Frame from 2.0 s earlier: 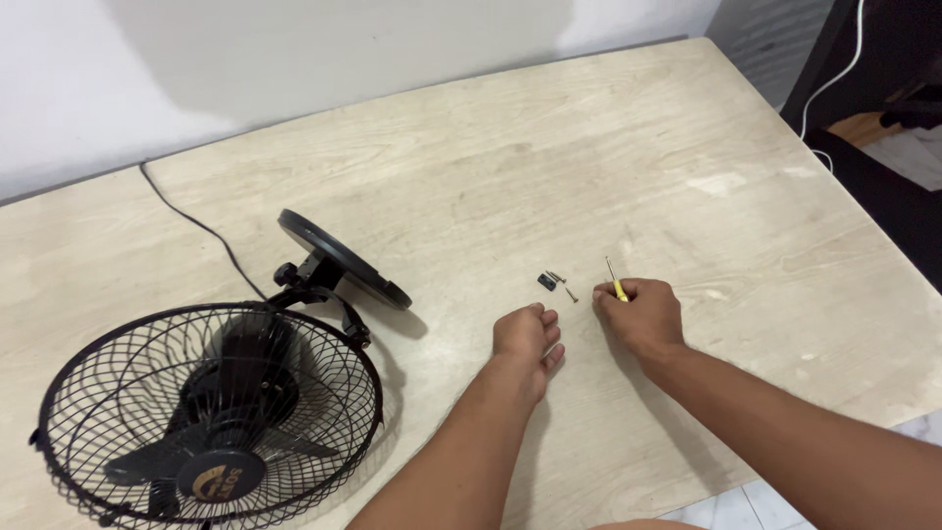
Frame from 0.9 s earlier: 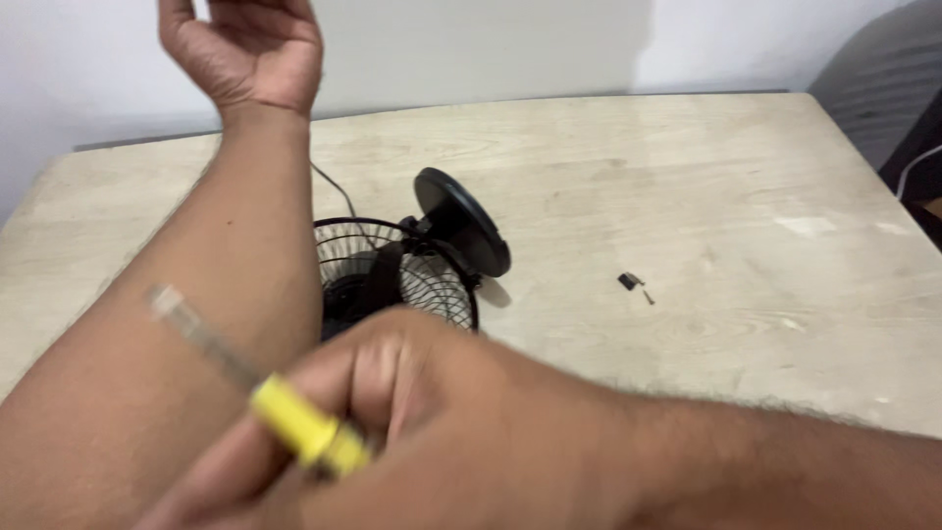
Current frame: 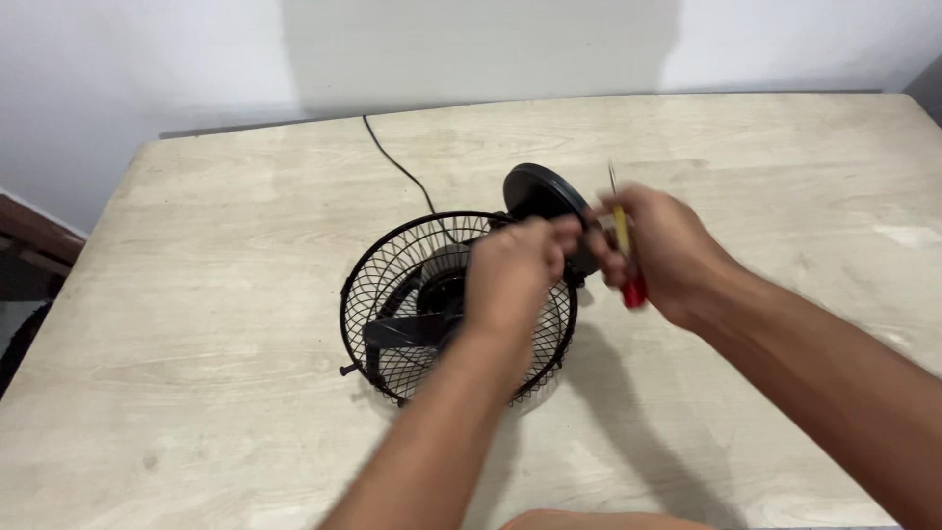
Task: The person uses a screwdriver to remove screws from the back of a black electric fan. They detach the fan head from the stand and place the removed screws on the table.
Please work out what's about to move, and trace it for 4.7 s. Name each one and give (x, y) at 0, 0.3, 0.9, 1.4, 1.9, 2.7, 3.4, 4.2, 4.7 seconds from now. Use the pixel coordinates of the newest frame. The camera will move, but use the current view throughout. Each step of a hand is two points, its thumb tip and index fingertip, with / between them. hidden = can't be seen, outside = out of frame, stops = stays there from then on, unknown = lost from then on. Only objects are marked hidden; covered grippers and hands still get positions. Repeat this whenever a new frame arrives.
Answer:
yellow and red screwdriver: (624, 243) (633, 299) (602, 293) (608, 327) (602, 333) (595, 334) (588, 335) (588, 337) (582, 314)
black fan head with wire cage: (449, 312) (449, 312) (455, 310) (451, 309) (448, 310) (432, 312) stops
left hand: (541, 217)/(564, 241) (594, 256)/(587, 238) (562, 284)/(549, 280) (557, 275)/(563, 278) (558, 274)/(561, 276) (554, 271)/(553, 271) (554, 267)/(555, 267) (548, 260)/(549, 253) (545, 257)/(547, 254)
right hand: (604, 199)/(580, 224) (624, 296)/(609, 292) (603, 291)/(577, 286) (611, 318)/(581, 324) (606, 330)/(578, 330) (592, 312)/(576, 302) (594, 320)/(575, 299) (584, 309)/(572, 295) (586, 313)/(576, 297)

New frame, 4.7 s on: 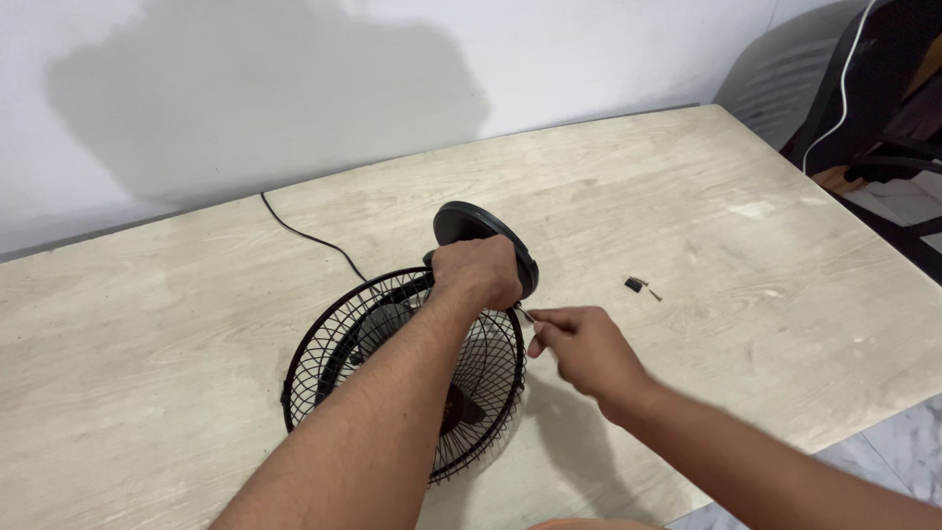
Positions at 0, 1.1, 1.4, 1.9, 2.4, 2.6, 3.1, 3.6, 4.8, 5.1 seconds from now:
yellow and red screwdriver: (540, 333) (551, 340) (548, 325) (552, 329) (545, 323) (556, 336) (549, 331) (569, 323) (558, 322) (557, 324)
right hand: (544, 331)/(529, 318) (550, 324)/(525, 330) (539, 331)/(533, 331) (548, 338)/(547, 320) (550, 330)/(542, 333) (558, 325)/(537, 321) (544, 323)/(536, 329) (548, 309)/(540, 325) (535, 301)/(526, 313) (528, 302)/(526, 313)

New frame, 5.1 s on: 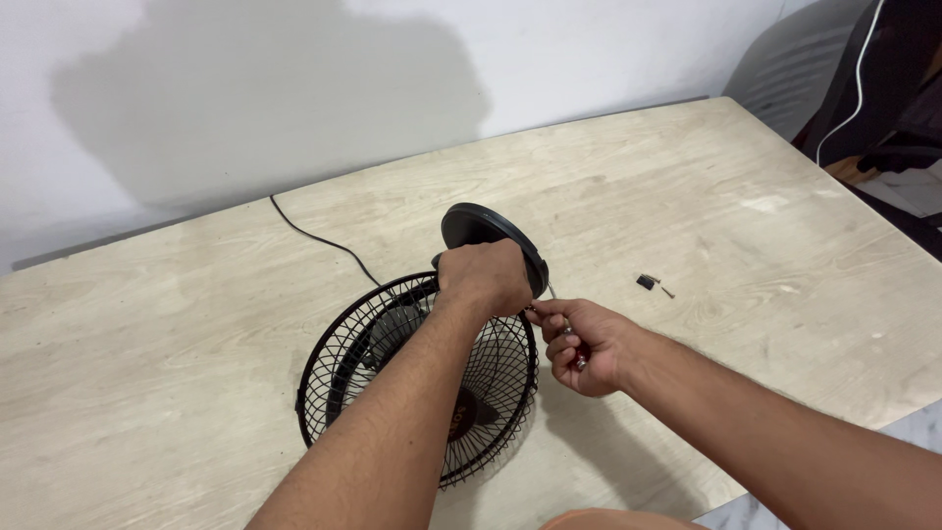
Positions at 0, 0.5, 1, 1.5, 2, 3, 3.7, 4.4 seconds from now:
yellow and red screwdriver: (567, 325) (565, 327) (563, 326) (561, 327) (560, 324) (553, 318) (611, 314) (669, 350)
black fan stand with round base: (492, 241) (489, 242) (487, 242) (487, 241) (487, 244) (497, 262) stops
small black plastic clip: hidden hidden hidden hidden hidden hidden (562, 316) (624, 334)
left hand: (509, 294)/(502, 295) (507, 292)/(500, 296) (508, 294)/(498, 296) (508, 295)/(498, 297) (512, 303)/(500, 298) (507, 303)/(510, 298) (566, 327)/(563, 309) (613, 345)/(616, 329)
right hand: (537, 303)/(535, 314) (538, 303)/(535, 314) (531, 304)/(529, 315) (537, 305)/(534, 316) (537, 302)/(533, 317) (530, 305)/(531, 316) (581, 312)/(580, 325) (648, 327)/(645, 349)

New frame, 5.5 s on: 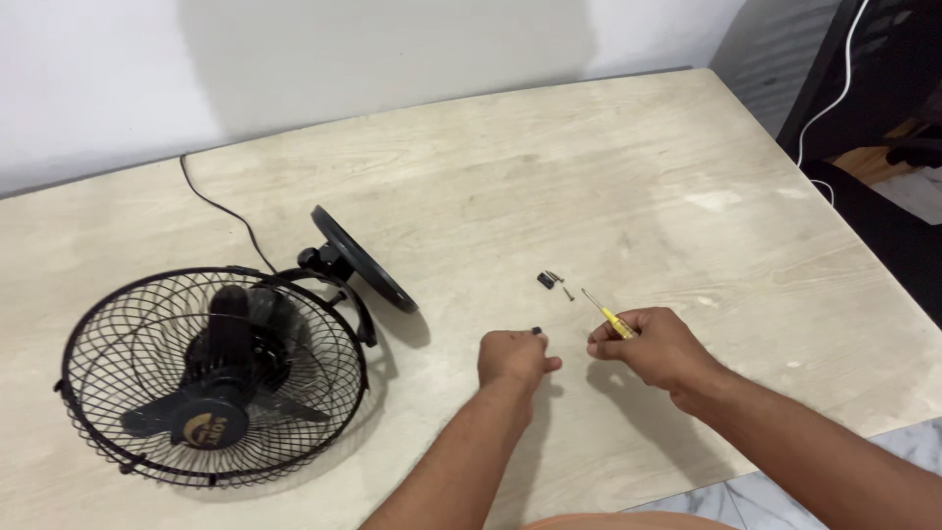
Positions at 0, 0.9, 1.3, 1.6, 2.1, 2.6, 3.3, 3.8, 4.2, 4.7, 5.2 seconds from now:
yellow and red screwdriver: (618, 324) (603, 274) (613, 282) (612, 284) (613, 284) (623, 284) (621, 281) (609, 280) stops
small black plastic clip: (536, 331) (555, 288) (553, 299) (554, 300) (564, 295) (559, 297) (562, 300) (575, 299) (576, 301) (579, 306) (580, 312)
small metal screw: (568, 293) (578, 295) (582, 301) (582, 301) (582, 301) (582, 301) (582, 301) (582, 301) (583, 303) stops
left hand: (540, 340)/(544, 348) (561, 290)/(573, 287) (558, 299)/(567, 301) (559, 304)/(555, 310) (567, 301)/(566, 304) (559, 303)/(555, 309) (563, 309)/(553, 299) (574, 306)/(567, 295) (576, 308)/(574, 293) (573, 312)/(582, 301) (583, 321)/(579, 305)
right hand: (591, 350)/(596, 351) (588, 284)/(588, 287) (598, 294)/(596, 296) (601, 301)/(600, 302) (601, 297)/(601, 298) (611, 293)/(608, 302) (608, 294)/(605, 293) (593, 298)/(595, 291) (595, 302)/(594, 294) (596, 301)/(595, 291) (598, 309)/(598, 297)

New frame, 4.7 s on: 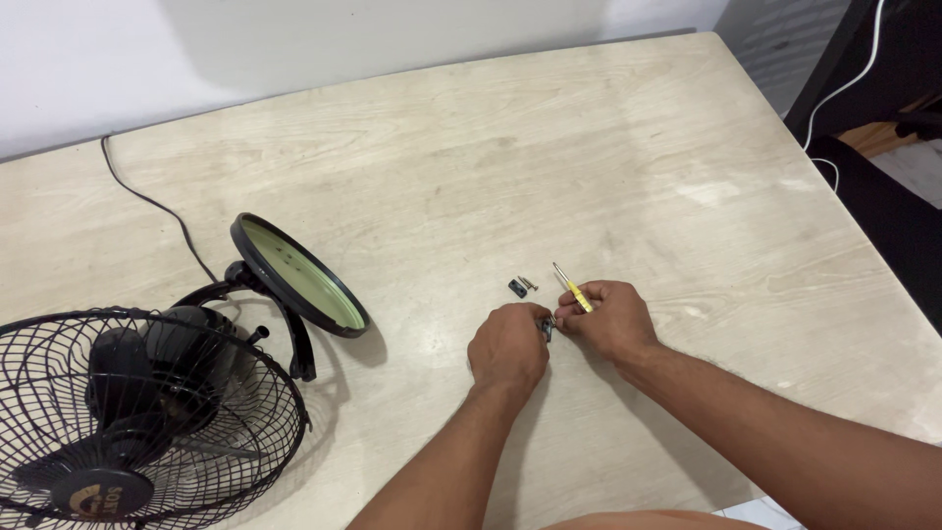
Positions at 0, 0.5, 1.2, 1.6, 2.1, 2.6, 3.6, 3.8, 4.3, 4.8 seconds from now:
yellow and red screwdriver: (581, 299) (582, 303) (583, 303) (599, 307) (455, 379) (293, 400) (260, 381) (258, 387) (307, 457) (332, 357)
black fan head with wire cage: (134, 423) (134, 423) (134, 423) (134, 423) (134, 423) (134, 423) (128, 417) (143, 414) (195, 449) (275, 418)
black fan stand with round base: (287, 284) (287, 284) (287, 284) (287, 284) (287, 284) (287, 284) (287, 284) (287, 284) (282, 283) (334, 259)
left hand: (534, 336)/(546, 321) (544, 346)/(542, 326) (538, 335)/(524, 307) (521, 334)/(492, 361) (393, 373)/(403, 421) (180, 408)/(189, 460) outside outside/(26, 424) outside/(88, 456) (104, 393)/(139, 401)
right hand: (562, 321)/(563, 309) (564, 330)/(566, 315) (566, 320)/(571, 313) (578, 315)/(570, 323) (436, 388)/(451, 439) (259, 404)/(273, 439) (189, 397)/(269, 370) (194, 397)/(266, 379) (239, 401)/(301, 397) (279, 345)/(335, 349)

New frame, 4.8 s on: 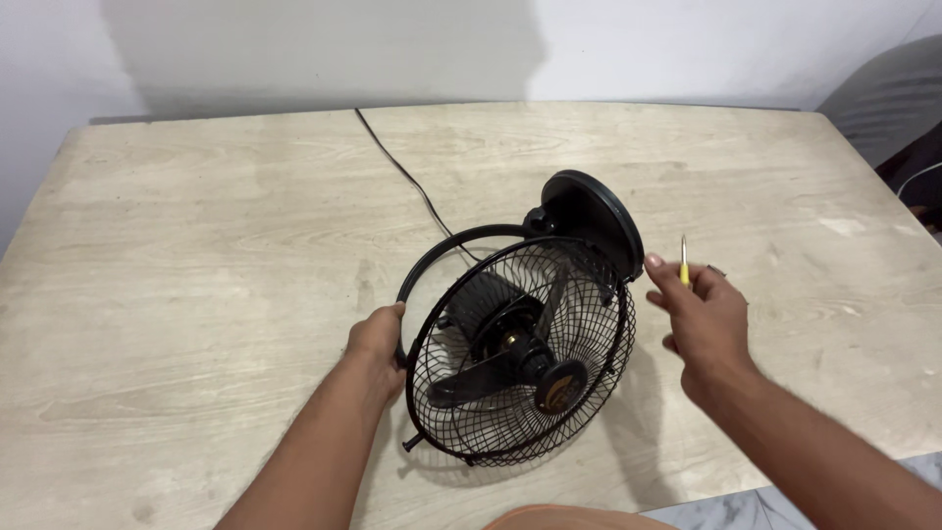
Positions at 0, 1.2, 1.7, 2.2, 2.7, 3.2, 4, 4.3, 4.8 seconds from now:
yellow and red screwdriver: (684, 277) (702, 276) (684, 282) (651, 321) (662, 354) (680, 361) (656, 299) (633, 281) (640, 287)
black fan head with wire cage: (520, 350) (514, 368) (367, 302) (303, 292) (284, 286) stops
black fan stand with round base: (580, 225) (603, 254) (582, 262) (566, 279) (567, 296) (565, 292) (571, 320) stops
left hand: (398, 303)/(412, 318) (582, 340)/(518, 279) (396, 251)/(352, 230) (314, 218)/(222, 171) (569, 330)/(573, 376) (613, 325)/(580, 321) (609, 335)/(567, 305) (594, 316)/(574, 298) (586, 310)/(574, 308)
right hand: (649, 262)/(658, 279) (667, 271)/(682, 284) (648, 281)/(666, 295) (619, 319)/(629, 331) (640, 361)/(631, 358) (661, 370)/(657, 388) (644, 297)/(627, 315) (613, 274)/(617, 308) (614, 305)/(599, 290)

